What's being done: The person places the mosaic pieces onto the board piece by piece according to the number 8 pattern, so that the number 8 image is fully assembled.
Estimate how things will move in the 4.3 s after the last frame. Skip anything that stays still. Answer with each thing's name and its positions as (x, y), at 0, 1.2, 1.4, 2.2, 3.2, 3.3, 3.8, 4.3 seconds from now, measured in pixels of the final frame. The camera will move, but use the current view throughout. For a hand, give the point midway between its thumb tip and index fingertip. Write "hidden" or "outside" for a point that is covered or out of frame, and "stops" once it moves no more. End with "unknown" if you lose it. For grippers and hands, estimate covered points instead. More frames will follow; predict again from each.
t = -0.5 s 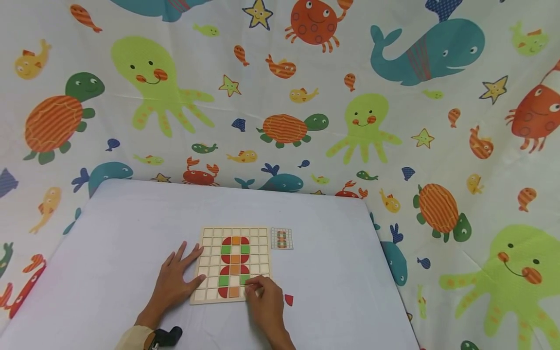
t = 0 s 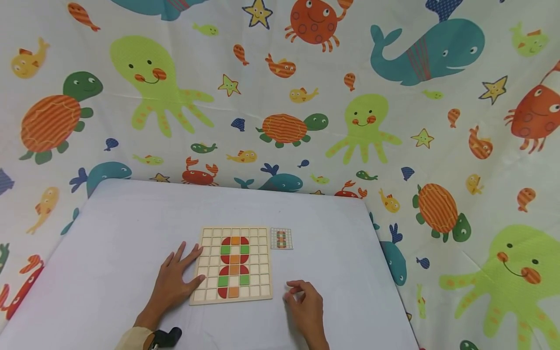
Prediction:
red quarter-circle mosaic piece: hidden (283, 292) (276, 288) (257, 287) (253, 286) (253, 286) (247, 290) hidden
right hand: (281, 293) (275, 295) (268, 291) (252, 289) (244, 282) (244, 283) (240, 288) unknown

